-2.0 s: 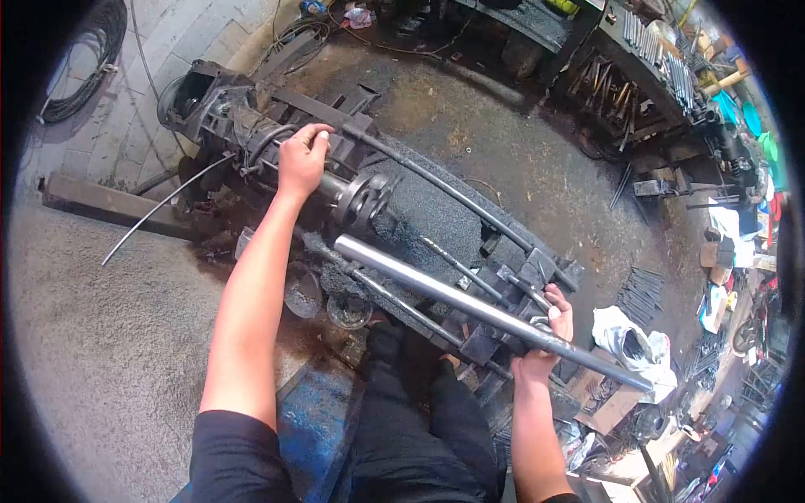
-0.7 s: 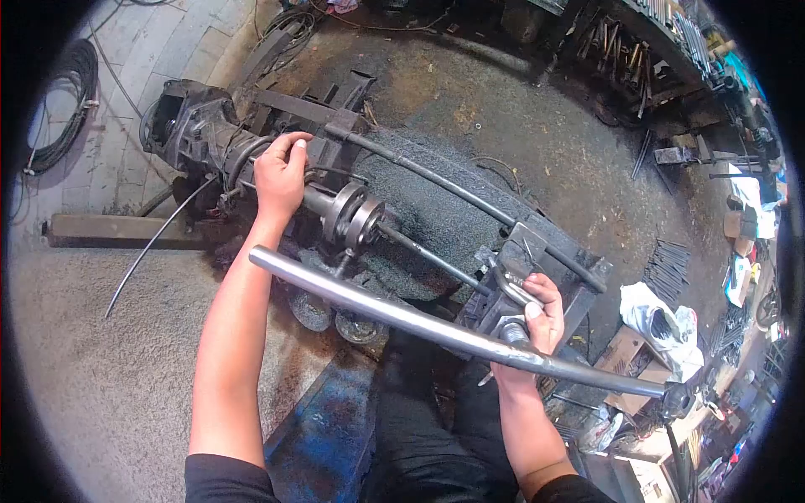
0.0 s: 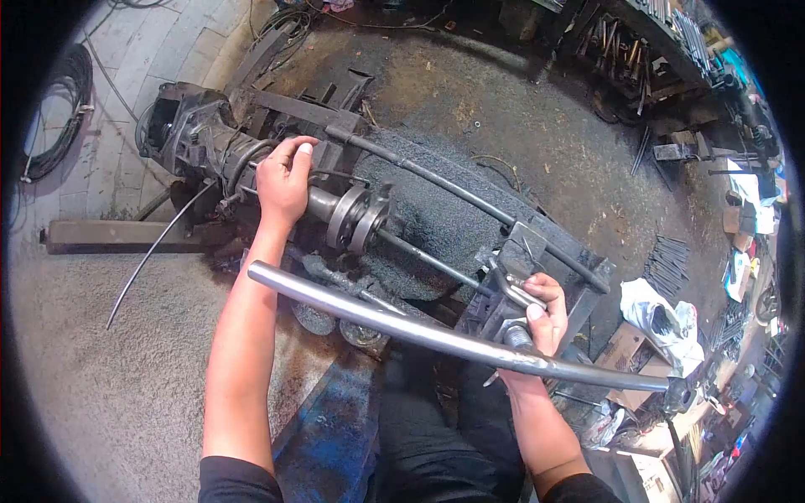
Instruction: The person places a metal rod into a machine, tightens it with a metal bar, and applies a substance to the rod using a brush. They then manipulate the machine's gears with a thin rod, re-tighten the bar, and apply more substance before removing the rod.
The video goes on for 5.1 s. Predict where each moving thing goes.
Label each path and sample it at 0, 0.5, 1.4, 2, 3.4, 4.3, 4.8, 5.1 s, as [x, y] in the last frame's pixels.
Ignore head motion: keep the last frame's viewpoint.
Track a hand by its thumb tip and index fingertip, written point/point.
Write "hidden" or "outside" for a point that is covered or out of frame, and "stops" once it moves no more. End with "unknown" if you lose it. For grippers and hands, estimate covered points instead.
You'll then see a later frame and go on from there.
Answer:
long shiny steel handle bar: [463, 345] [463, 347] [484, 314] [464, 336] [481, 350] [477, 344] [476, 341] [477, 347]
green switch lever: hidden hidden [229, 334] [239, 320] [252, 314] stops
left hand: [306, 144]/[312, 142] [309, 145]/[313, 142] [268, 312]/[262, 290] [278, 355]/[246, 324] [293, 348]/[256, 317] stops
right hand: [530, 311]/[526, 287] [529, 309]/[523, 292] [511, 376]/[527, 348] [482, 331]/[502, 298] [473, 349]/[489, 308] [467, 338]/[487, 305] stops

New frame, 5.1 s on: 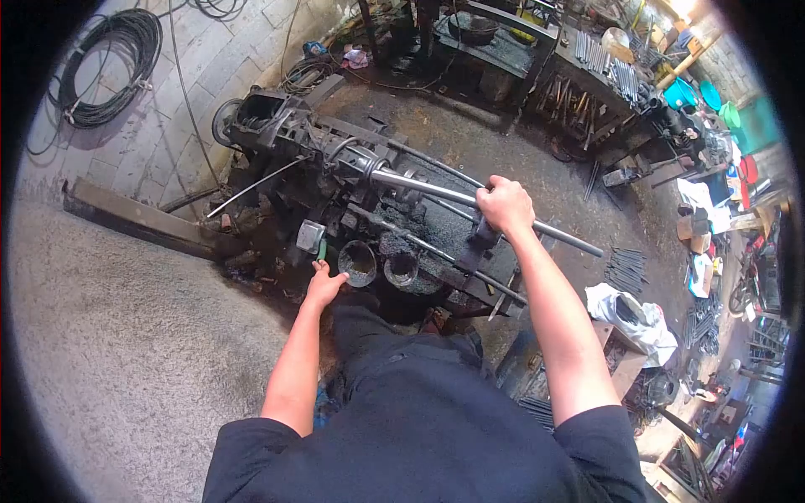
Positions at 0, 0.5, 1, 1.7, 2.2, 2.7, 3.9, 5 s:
right hand: [487, 192]/[492, 190] [486, 191]/[492, 191] [485, 190]/[491, 189] [482, 187]/[488, 188] [480, 187]/[487, 187] [480, 188]/[488, 188] [475, 185]/[485, 183] [473, 183]/[486, 186]

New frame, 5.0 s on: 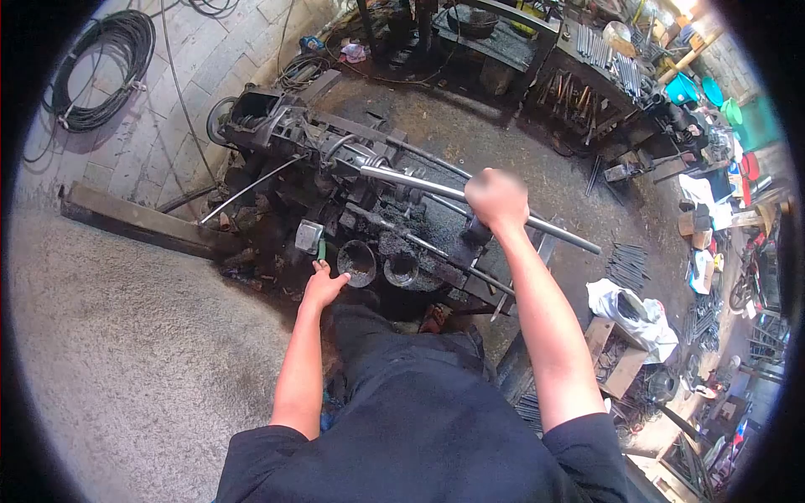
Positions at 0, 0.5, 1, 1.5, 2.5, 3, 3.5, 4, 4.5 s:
right hand: [475, 184]/[488, 186] [474, 181]/[487, 184] [474, 179]/[485, 182] [473, 180]/[483, 183] stops

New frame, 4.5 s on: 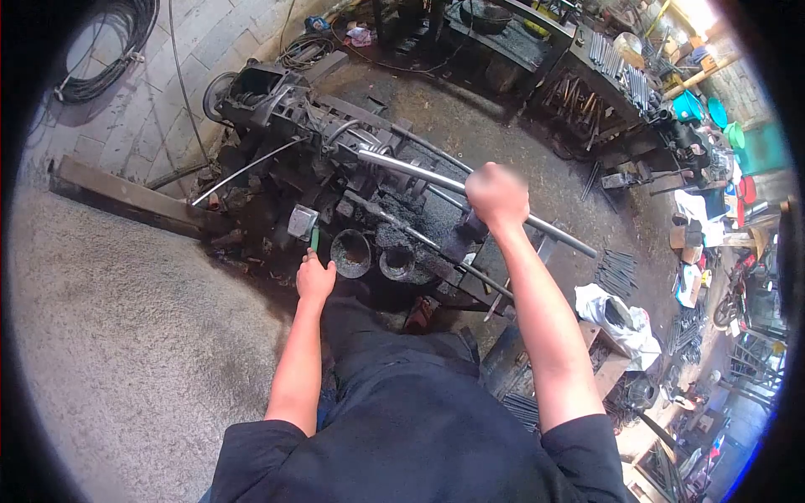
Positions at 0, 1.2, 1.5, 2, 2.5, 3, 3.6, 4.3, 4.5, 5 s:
long shiny steel handle bar: [483, 195] [479, 187] [466, 187] stops
thin metal rod: [244, 169] [244, 169] [244, 169] [244, 131] [241, 124] [257, 107] [251, 74] [278, 61] [277, 85] [267, 161]
left hand: [331, 262]/[308, 249] [321, 266]/[316, 269] [275, 211]/[263, 204] [219, 151]/[216, 137] [231, 70]/[235, 60] [234, 71]/[238, 64] [235, 75]/[238, 68] [227, 79]/[231, 71] stops
right hand: [478, 177]/[488, 181] [465, 171]/[478, 179] [325, 188]/[320, 167] [235, 127]/[233, 130] [232, 121]/[235, 124] [250, 109]/[258, 106] [242, 77]/[246, 80] [271, 64]/[274, 66] [266, 85]/[274, 85] [256, 160]/[273, 156]

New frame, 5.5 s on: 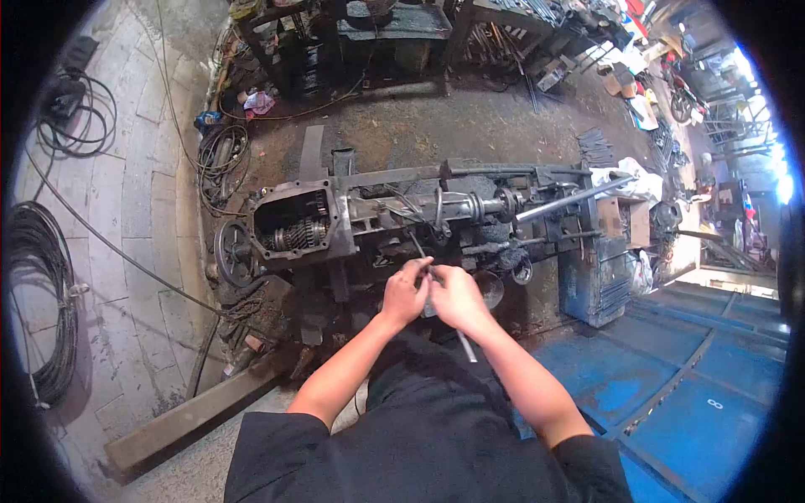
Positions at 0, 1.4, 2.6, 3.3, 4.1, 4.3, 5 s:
thin metal rod: [443, 296] [406, 306] stops
left hand: [429, 279]/[429, 260] [474, 338]/[472, 313] [499, 314]/[468, 313] stops
right hand: [433, 282]/[429, 272] [580, 185]/[574, 180] [581, 189]/[576, 179] [579, 187]/[575, 178] [583, 187]/[576, 178] stops

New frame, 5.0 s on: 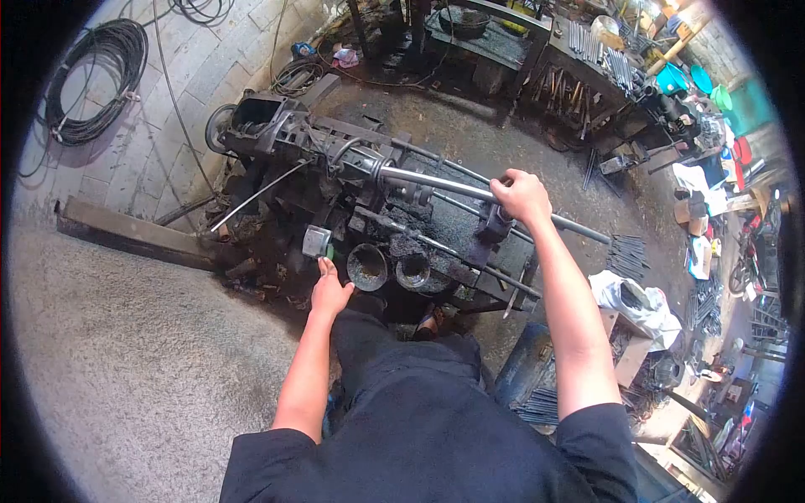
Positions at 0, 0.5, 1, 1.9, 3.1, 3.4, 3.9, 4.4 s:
right hand: [496, 185]/[504, 184] [499, 185]/[509, 184] [501, 187]/[509, 184] [503, 189]/[510, 185] [509, 189]/[515, 188] stops

